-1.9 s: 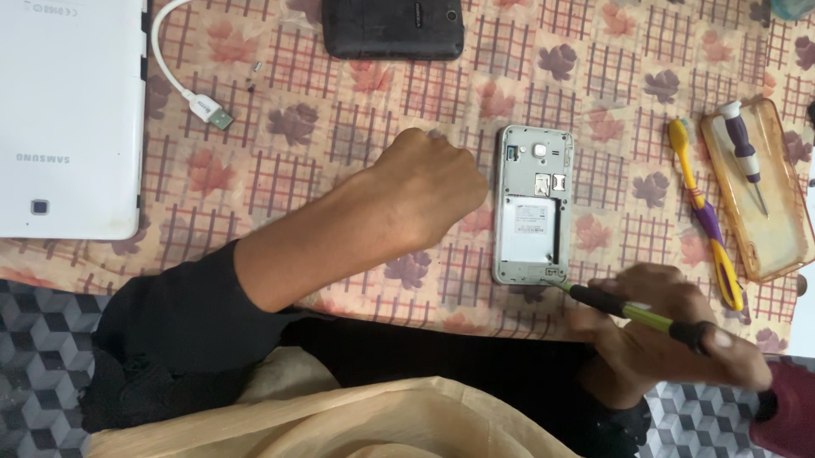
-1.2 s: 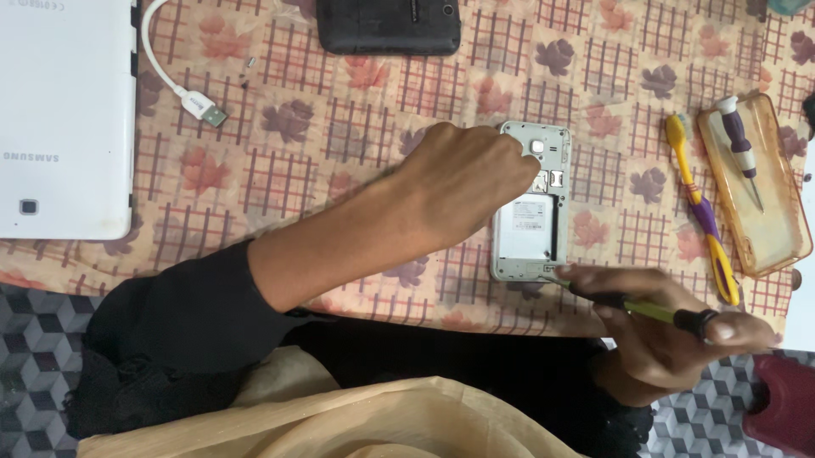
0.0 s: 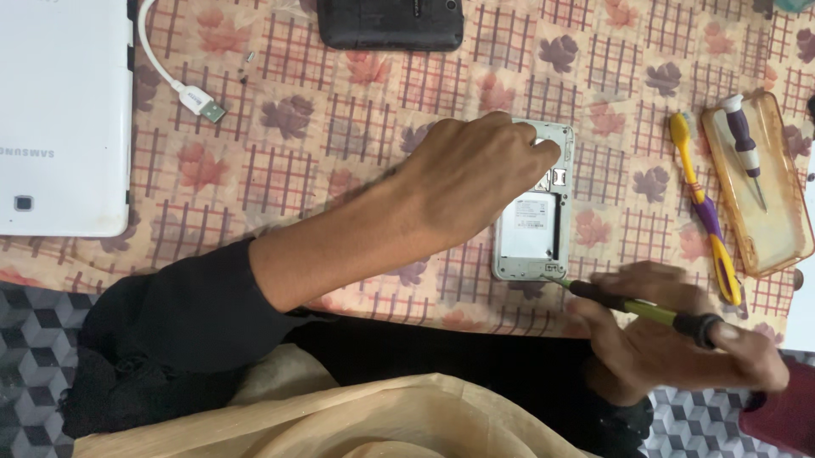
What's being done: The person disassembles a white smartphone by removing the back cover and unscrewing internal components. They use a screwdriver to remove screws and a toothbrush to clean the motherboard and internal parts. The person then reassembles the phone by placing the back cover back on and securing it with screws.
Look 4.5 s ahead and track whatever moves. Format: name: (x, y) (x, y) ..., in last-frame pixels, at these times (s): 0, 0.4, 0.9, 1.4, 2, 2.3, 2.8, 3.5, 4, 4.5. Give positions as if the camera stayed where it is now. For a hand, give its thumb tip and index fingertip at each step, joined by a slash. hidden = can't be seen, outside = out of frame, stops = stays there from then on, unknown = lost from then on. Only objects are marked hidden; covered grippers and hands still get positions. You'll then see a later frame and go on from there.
green and black screwdriver: (632, 305) (631, 294) (640, 305) (622, 308) (631, 300) (693, 313) (686, 328) (688, 339) (697, 348) (691, 348)
left hand: (486, 152)/(512, 158) (484, 154)/(509, 156) (487, 155)/(516, 157) (482, 157)/(519, 170) (488, 165)/(519, 176) (523, 202)/(553, 214) (557, 250)/(596, 232) (555, 244)/(627, 241) (551, 239)/(638, 227) (558, 233)/(650, 236)
right hand: (594, 306)/(715, 307) (597, 314)/(677, 301) (603, 307)/(701, 289) (587, 314)/(658, 305) (594, 291)/(710, 312) (646, 285)/(811, 368) (633, 298)/(804, 396) (670, 313)/(767, 373) (689, 327)/(747, 341) (771, 405)/(701, 347)

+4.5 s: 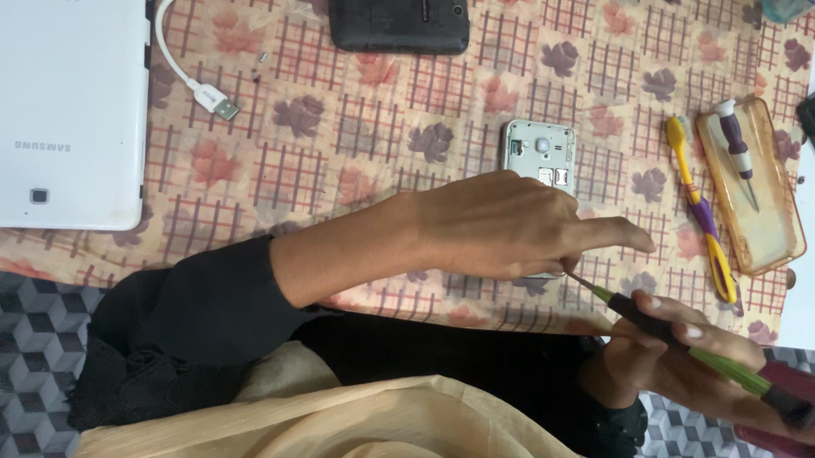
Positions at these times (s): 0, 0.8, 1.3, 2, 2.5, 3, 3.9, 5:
green and black screwdriver: (684, 345) (604, 307) (598, 299) (597, 281) (592, 269) (593, 270) (585, 276) (710, 323)
left hand: (559, 233)/(647, 235) (508, 157)/(528, 165) (438, 169)/(439, 194) (411, 206)/(416, 204) (505, 165)/(506, 174) (523, 165)/(521, 172) (519, 180)/(510, 196) (554, 228)/(620, 212)
right hand: (760, 399)/(693, 343) (693, 337)/(602, 307) (652, 350)/(626, 298) (580, 285)/(678, 296) (560, 283)/(666, 271) (560, 292)/(667, 276) (540, 292)/(661, 287) (655, 287)/(814, 403)

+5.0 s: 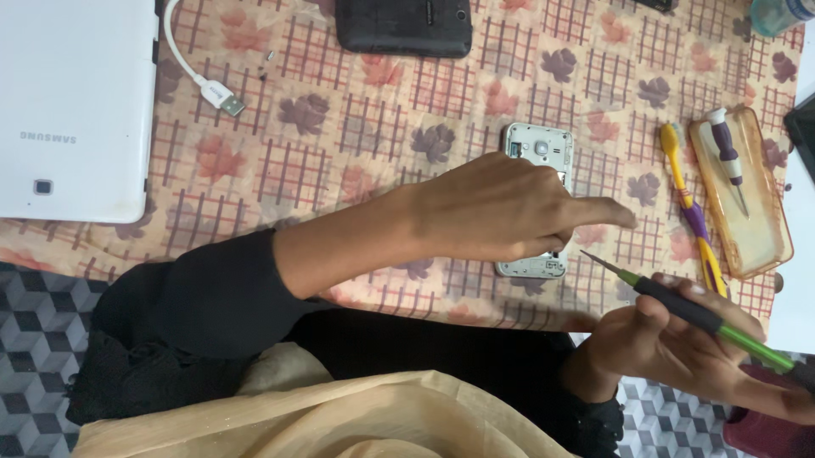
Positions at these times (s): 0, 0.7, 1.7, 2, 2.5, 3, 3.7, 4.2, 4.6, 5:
green and black screwdriver: (708, 322) (697, 346) (672, 309) (664, 304) (646, 278) (648, 275) (643, 288) (646, 281) (644, 270) (645, 273)
left hand: (556, 226)/(622, 211) (579, 247)/(643, 222) (418, 204)/(415, 207) (430, 212)/(435, 221) (443, 210)/(442, 217) (435, 218)/(455, 228) (524, 196)/(544, 200) (523, 195)/(539, 198) (517, 159)/(556, 149) (529, 162)/(558, 153)
right hand: (655, 287)/(811, 400) (654, 310)/(779, 420) (644, 287)/(786, 345) (632, 278)/(760, 337) (604, 279)/(717, 290) (607, 277)/(730, 273) (612, 290)/(722, 289) (612, 286)/(720, 284) (610, 276)/(715, 274) (604, 279)/(721, 273)

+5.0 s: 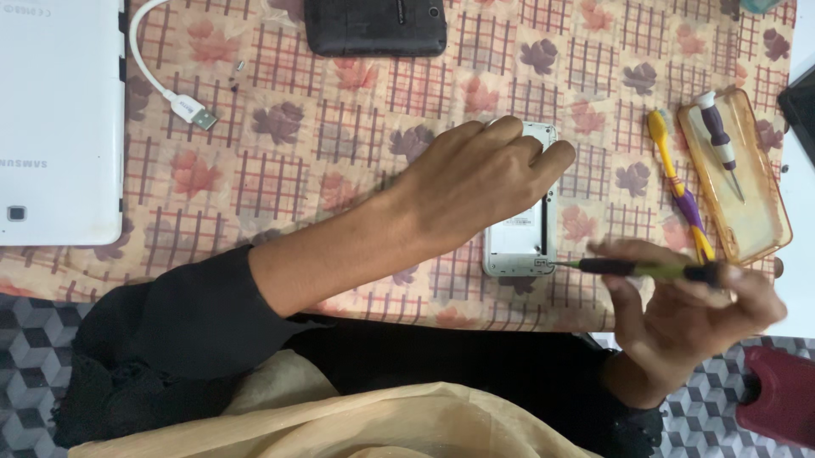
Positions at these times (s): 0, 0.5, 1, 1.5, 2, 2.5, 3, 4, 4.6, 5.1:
green and black screwdriver: (637, 268) (638, 274) (633, 278) (666, 316) (669, 323) (660, 321) (647, 317) (636, 197) (633, 191) (628, 190)
left hand: (513, 160)/(541, 150) (518, 158)/(540, 154) (512, 169)/(541, 170) (535, 218)/(578, 228) (546, 232)/(578, 241) (547, 236)/(575, 242) (542, 226)/(576, 237) (525, 142)/(534, 135) (509, 144)/(524, 138) (498, 161)/(523, 144)
right hand: (597, 276)/(714, 266) (588, 280)/(713, 271) (590, 285)/(716, 289) (630, 283)/(774, 371) (633, 294)/(777, 390) (740, 385)/(689, 303) (777, 400)/(662, 314) (606, 203)/(712, 182) (606, 194)/(700, 172) (590, 193)/(707, 162)

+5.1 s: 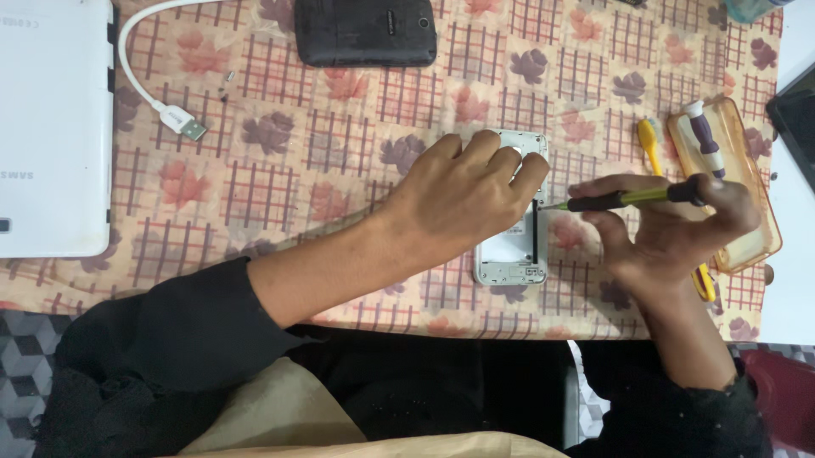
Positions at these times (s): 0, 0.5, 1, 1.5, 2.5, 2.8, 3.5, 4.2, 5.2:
green and black screwdriver: (624, 198) (630, 191) (627, 187) (630, 192) (659, 226) (649, 241) (589, 295) (552, 289) (556, 281)
left hand: (496, 171)/(519, 154) (493, 174)/(519, 156) (502, 169)/(520, 156) (499, 175)/(517, 160) (503, 191)/(503, 212) (515, 228)/(493, 220) (412, 200)/(414, 201) (443, 155)/(472, 157) (461, 169)/(472, 174)
right hand: (587, 202)/(700, 170) (571, 204)/(698, 167) (606, 201)/(696, 164) (620, 199)/(704, 175) (623, 230)/(790, 228) (618, 234)/(772, 241) (652, 308)/(583, 290) (539, 306)/(596, 282) (560, 297)/(619, 266)

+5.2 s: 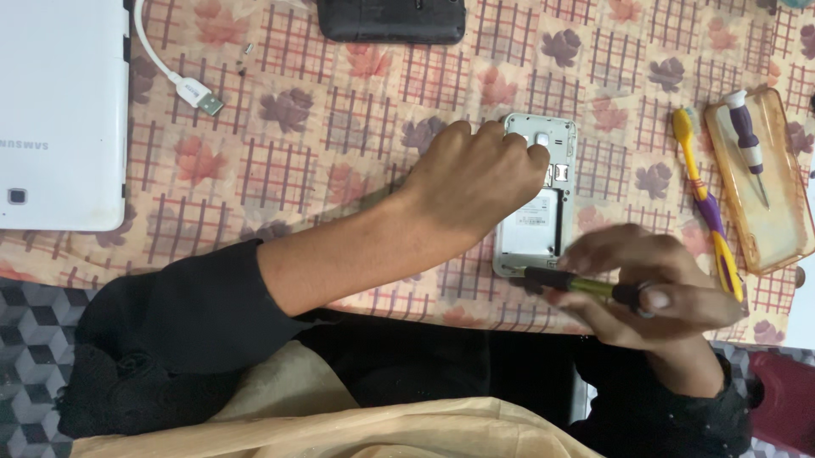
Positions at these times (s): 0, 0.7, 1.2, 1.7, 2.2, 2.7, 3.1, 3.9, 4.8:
left hand: (481, 159)/(492, 164) (477, 158)/(486, 162) (473, 151)/(490, 154) (454, 151)/(491, 155) (465, 156)/(492, 158) (458, 155)/(487, 158) (465, 159)/(486, 161) stops
right hand: (578, 300)/(647, 275) (570, 295)/(649, 278) (563, 302)/(649, 273) (650, 299)/(566, 284) (627, 314)/(567, 284) (657, 307)/(563, 284) (648, 281)/(563, 283) (559, 304)/(648, 302) (576, 303)/(663, 306)

